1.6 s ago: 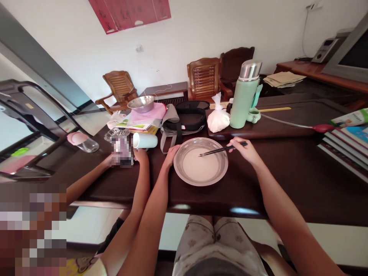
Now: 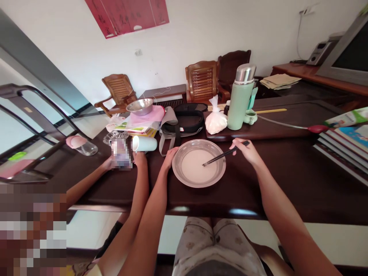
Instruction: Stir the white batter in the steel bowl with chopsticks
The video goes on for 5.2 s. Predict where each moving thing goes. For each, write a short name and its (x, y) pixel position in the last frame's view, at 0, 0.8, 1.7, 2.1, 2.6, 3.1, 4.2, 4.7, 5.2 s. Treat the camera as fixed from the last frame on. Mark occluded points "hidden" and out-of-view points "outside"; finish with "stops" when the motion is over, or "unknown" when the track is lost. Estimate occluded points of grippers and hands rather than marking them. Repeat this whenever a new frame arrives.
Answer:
pair of black chopsticks: (225, 154) (222, 156) (216, 154) (218, 152) (225, 152) (218, 157) (220, 157) (218, 151) (224, 152)

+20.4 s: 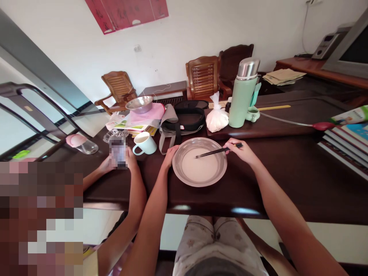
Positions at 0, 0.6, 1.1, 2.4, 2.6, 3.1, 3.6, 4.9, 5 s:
pair of black chopsticks: (219, 151) (225, 154) (217, 153) (226, 149) (218, 154) (220, 150) (226, 152) (217, 151) (223, 150)

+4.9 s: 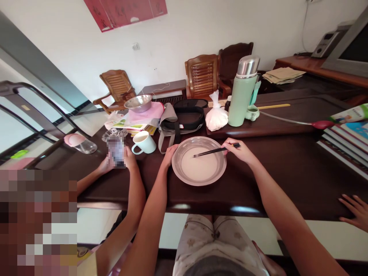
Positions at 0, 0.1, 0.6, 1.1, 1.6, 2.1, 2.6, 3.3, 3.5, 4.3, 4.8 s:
pair of black chopsticks: (217, 150) (222, 149) (221, 153) (216, 152) (223, 149) (221, 153) (217, 151) (217, 153) (224, 150) (222, 154) (217, 152)

